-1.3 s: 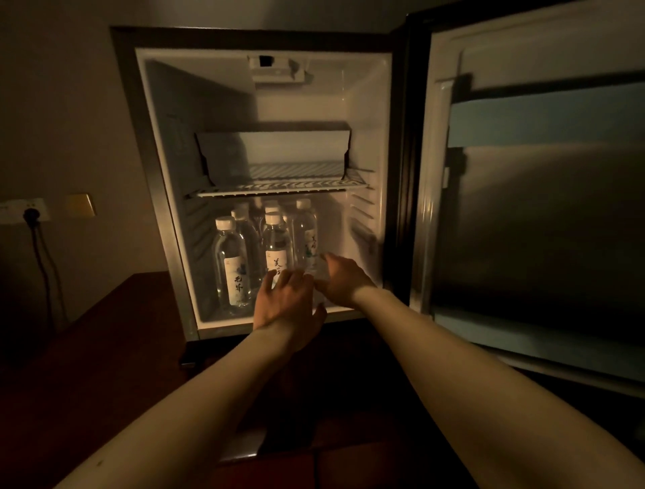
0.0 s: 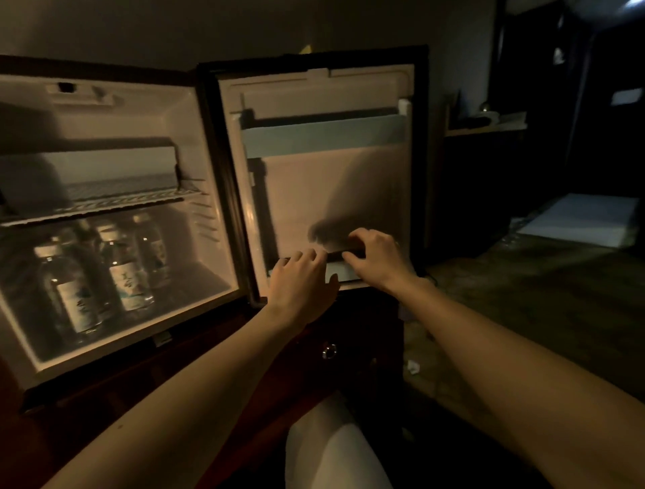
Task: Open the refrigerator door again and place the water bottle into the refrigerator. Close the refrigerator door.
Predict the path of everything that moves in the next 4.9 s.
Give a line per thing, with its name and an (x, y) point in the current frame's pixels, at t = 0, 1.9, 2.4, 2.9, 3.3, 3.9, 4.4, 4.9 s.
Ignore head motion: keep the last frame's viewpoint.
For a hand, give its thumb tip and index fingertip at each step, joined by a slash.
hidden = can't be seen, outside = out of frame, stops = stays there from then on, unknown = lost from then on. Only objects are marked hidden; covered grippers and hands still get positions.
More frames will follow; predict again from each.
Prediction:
mini refrigerator door: (322, 176) hidden hidden (107, 219) (117, 206) stops
left hand: (341, 272)/(327, 252) (479, 268)/(475, 233) (299, 255)/(285, 230) (94, 322)/(91, 312) (79, 350)/(59, 323) (102, 342)/(76, 302) (106, 344)/(75, 322) (136, 322)/(108, 315)

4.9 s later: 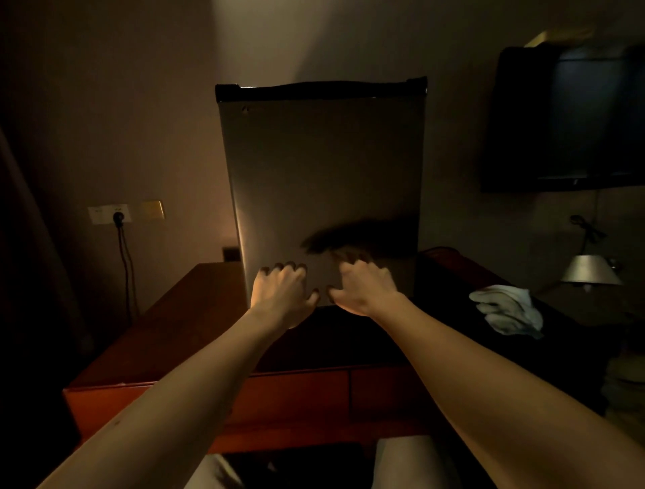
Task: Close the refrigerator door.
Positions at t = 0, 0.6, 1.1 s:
left hand: (319, 286)/(303, 275) (309, 284)/(292, 272) (315, 267)/(299, 258)
right hand: (327, 287)/(341, 277) (334, 283)/(343, 254) (330, 265)/(340, 250)

